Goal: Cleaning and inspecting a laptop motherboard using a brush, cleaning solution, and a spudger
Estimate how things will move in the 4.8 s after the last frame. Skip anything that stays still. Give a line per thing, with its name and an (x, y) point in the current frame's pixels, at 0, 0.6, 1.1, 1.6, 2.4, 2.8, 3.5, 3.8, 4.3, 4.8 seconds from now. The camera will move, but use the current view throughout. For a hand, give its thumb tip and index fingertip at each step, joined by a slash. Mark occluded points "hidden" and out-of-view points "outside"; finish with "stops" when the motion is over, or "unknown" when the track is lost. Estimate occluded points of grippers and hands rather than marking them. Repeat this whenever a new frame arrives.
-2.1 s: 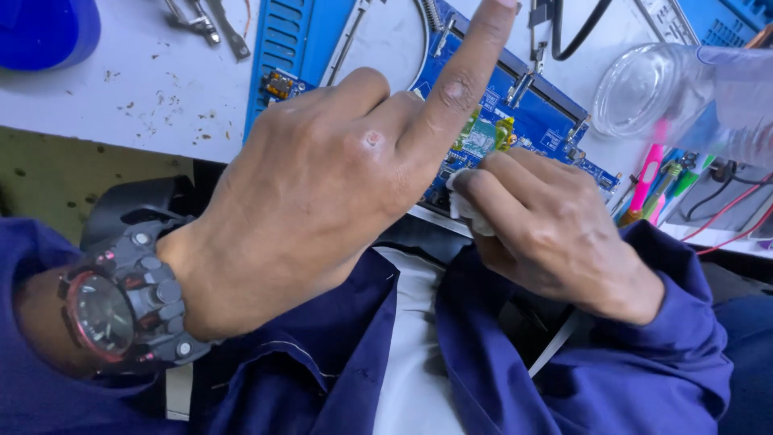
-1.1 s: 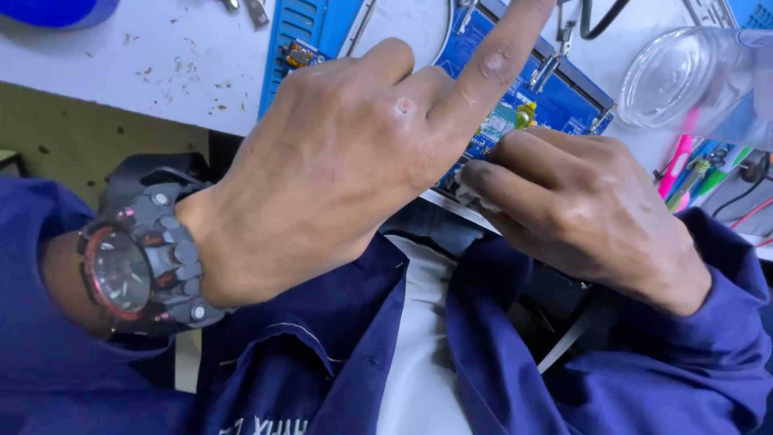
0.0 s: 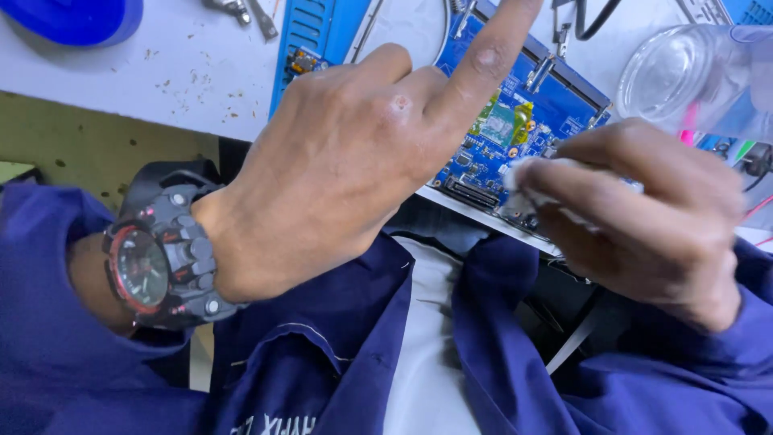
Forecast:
crumpled white tissue: (531, 181) (591, 213) (638, 216) (587, 292) hidden hidden hidden outside hidden hidden
green-handled precision knife: (690, 177) (690, 177) (690, 177) (690, 177) (690, 177) (690, 177) (739, 278) (638, 226) (568, 166) (559, 171)
left hand: (362, 121)/(528, 8) (429, 92)/(518, 23) (496, 215)/(485, 159) (510, 190)/(510, 152) (451, 164)/(450, 126) (442, 172)/(447, 134) (461, 181)/(461, 129) (430, 200)/(446, 123) (428, 101)/(424, 108) (427, 118)/(432, 106)
right hand: (522, 186)/(523, 169) (595, 215)/(581, 203) (611, 251)/(614, 213) (566, 294)/(545, 291) outside (738, 175)/(732, 190) (698, 274)/(742, 271) (585, 235)/(601, 223) (521, 167)/(528, 157) (516, 173)/(523, 162)

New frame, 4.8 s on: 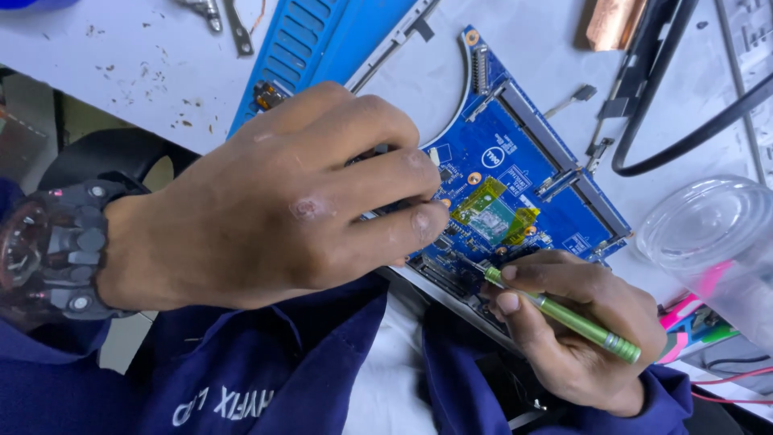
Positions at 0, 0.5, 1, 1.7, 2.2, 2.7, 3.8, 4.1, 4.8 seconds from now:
green-handled precision knife: (557, 311) (560, 314) (565, 319) (562, 315) (561, 314) (548, 388) (522, 347) (522, 345) (528, 344)
left hand: (427, 210)/(434, 205) (426, 206)/(440, 202) (427, 196)/(434, 202) (430, 191)/(432, 201) (429, 191)/(432, 202) (430, 189)/(421, 199) (433, 204)/(444, 198) (434, 202)/(444, 199) (434, 192)/(440, 198)
right hand: (510, 292)/(522, 282) (511, 294)/(522, 283) (514, 298)/(527, 287) (514, 294)/(525, 281) (514, 293)/(525, 282) (511, 347)/(526, 336) (477, 300)/(506, 320) (481, 303)/(510, 318) (486, 301)/(514, 318)

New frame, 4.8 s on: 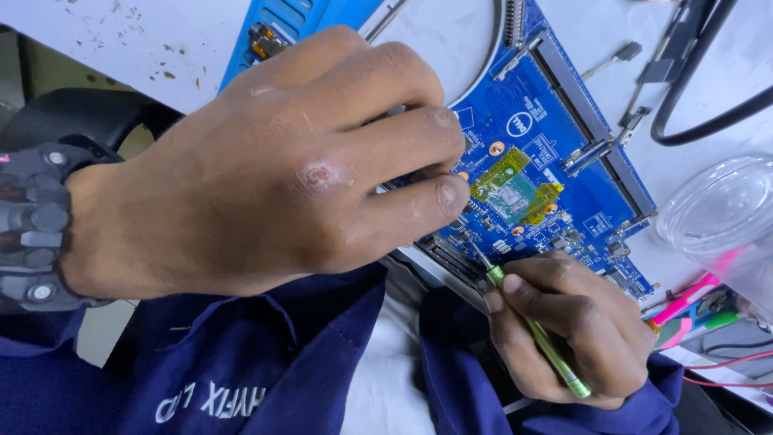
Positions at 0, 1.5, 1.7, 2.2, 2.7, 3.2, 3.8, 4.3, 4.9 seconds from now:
green-handled precision knife: (536, 331) (534, 334) (531, 336) (521, 336) (520, 336) (523, 332) stops
right hand: (491, 286)/(521, 304) (487, 290)/(517, 305) (483, 291)/(513, 304) (477, 283)/(506, 307) (478, 283)/(503, 307) (478, 284)/(502, 302) stops

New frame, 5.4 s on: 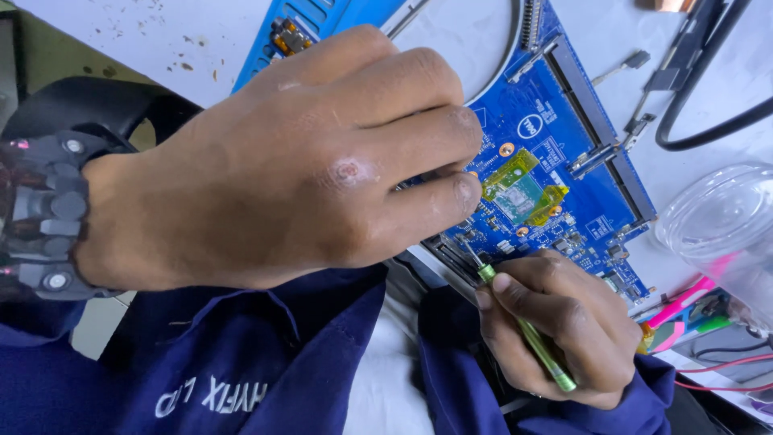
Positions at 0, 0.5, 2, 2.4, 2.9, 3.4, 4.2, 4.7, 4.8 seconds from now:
green-handled precision knife: (525, 326) (563, 349) (566, 313) (569, 312) (554, 317) (554, 316) (529, 338) stops
left hand: (457, 156)/(442, 175) (438, 148)/(413, 176) (446, 143)/(401, 179) (448, 149)/(411, 175) (452, 151)/(426, 164) (447, 148)/(422, 174) (433, 138)/(391, 190) (412, 159)/(405, 184) (416, 162)/(405, 179)
right hand: (479, 284)/(507, 296) (518, 306)/(538, 294) (515, 281)/(520, 267) (516, 281)/(519, 265) (509, 286)/(514, 269) (504, 288)/(507, 272) (492, 290)/(495, 283) stops

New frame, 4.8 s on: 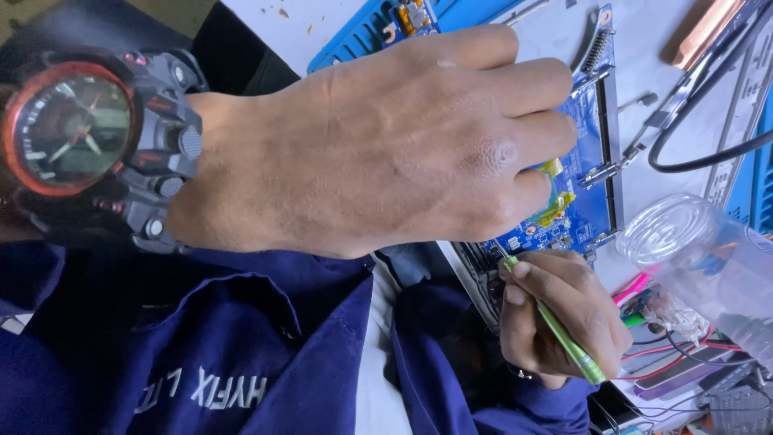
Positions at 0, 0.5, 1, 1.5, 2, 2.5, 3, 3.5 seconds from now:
green-handled precision knife: (552, 319) (556, 316) (574, 305) (589, 294) (589, 298) (592, 299) (588, 296) (586, 294)
left hand: (484, 150)/(476, 164) (509, 137)/(477, 159) (510, 145)/(480, 167) (533, 150)/(514, 157) (527, 144)/(505, 162) (529, 143)/(506, 163) (533, 152)/(510, 163) (532, 151)/(508, 164)
right hand: (519, 276)/(524, 271) (530, 276)/(531, 269) (530, 275)/(546, 271) (545, 267)/(548, 254) (546, 266)/(545, 259) (552, 269)/(551, 259) (550, 263)/(549, 254) (544, 264)/(548, 255)

